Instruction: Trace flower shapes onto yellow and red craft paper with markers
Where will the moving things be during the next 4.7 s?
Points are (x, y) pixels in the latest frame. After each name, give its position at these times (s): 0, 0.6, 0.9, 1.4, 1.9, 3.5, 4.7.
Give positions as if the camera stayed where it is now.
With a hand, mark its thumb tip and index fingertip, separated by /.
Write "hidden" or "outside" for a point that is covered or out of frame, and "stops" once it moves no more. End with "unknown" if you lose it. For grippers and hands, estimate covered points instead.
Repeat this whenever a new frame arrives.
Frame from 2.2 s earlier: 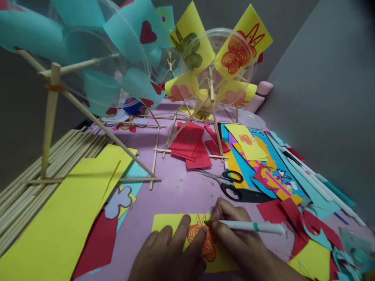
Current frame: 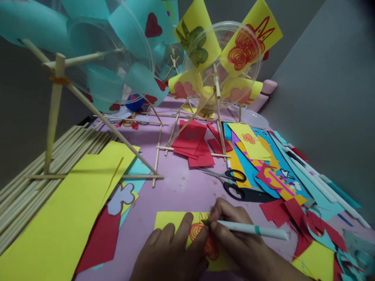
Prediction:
white marker with green tip: (246, 229) (251, 219) (252, 219) (250, 223) (252, 225) (247, 224) (252, 219)
right hand: (213, 224)/(215, 231) (216, 219)/(219, 226) (220, 216)/(223, 223) (219, 221)/(220, 229) (218, 221)/(220, 229) (219, 222)/(220, 231) (220, 220)/(223, 226)

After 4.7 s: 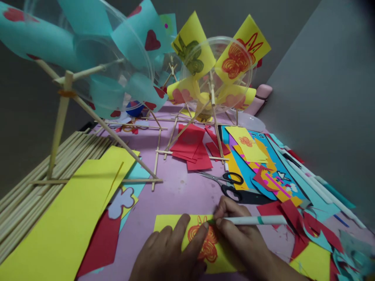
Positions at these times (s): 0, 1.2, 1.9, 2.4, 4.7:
white marker with green tip: (249, 221) outside hidden hidden outside
left hand: (190, 255)/(203, 231) outside/(226, 272) outside unknown
right hand: (218, 222)/(221, 228) outside unknown

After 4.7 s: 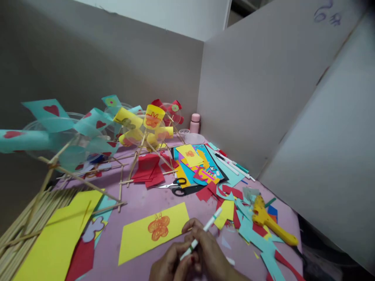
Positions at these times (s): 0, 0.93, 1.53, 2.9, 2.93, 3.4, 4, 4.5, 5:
white marker with green tip: (202, 233) (219, 196) (232, 170) (233, 174) stops
yellow paper strip with red butterfly drawing: (156, 230) (158, 230) (159, 229) (159, 233) (158, 233) (157, 227) (158, 226) (167, 216) (174, 217)
right hand: (190, 228)/(185, 235) (228, 187)/(226, 196) (228, 170)/(228, 167) (182, 229)/(180, 214) (181, 232)/(179, 212) (185, 232)/(177, 217) (193, 227)/(181, 205) (203, 214)/(191, 201) (197, 218)/(193, 201)

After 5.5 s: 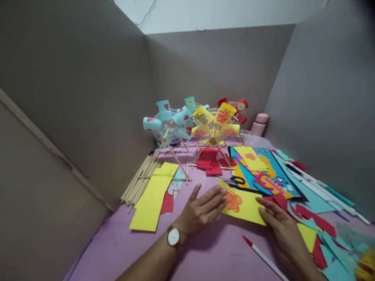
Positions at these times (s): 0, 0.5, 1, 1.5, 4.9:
yellow paper strip with red butterfly drawing: (239, 204) (243, 197) (226, 197) (240, 223) hidden
left hand: (218, 205)/(228, 203) (220, 198)/(235, 195) (216, 190)/(222, 182) (242, 217)/(240, 212) unknown
right hand: (256, 207)/(256, 199) (262, 202)/(264, 195) (250, 205)/(247, 206) (254, 210)/(245, 200) (230, 224)/(226, 201)

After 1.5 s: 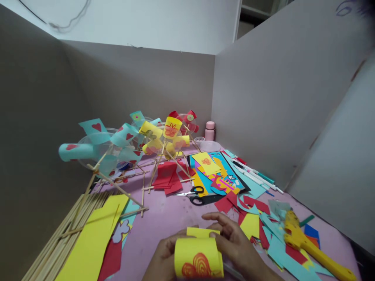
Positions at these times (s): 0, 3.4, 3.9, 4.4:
yellow paper strip with red butterfly drawing: (198, 256) hidden (193, 243) (186, 227)
right hand: (208, 233)/(201, 222) (190, 260)/(188, 226) (208, 246)/(196, 219) (207, 226)/(198, 225)

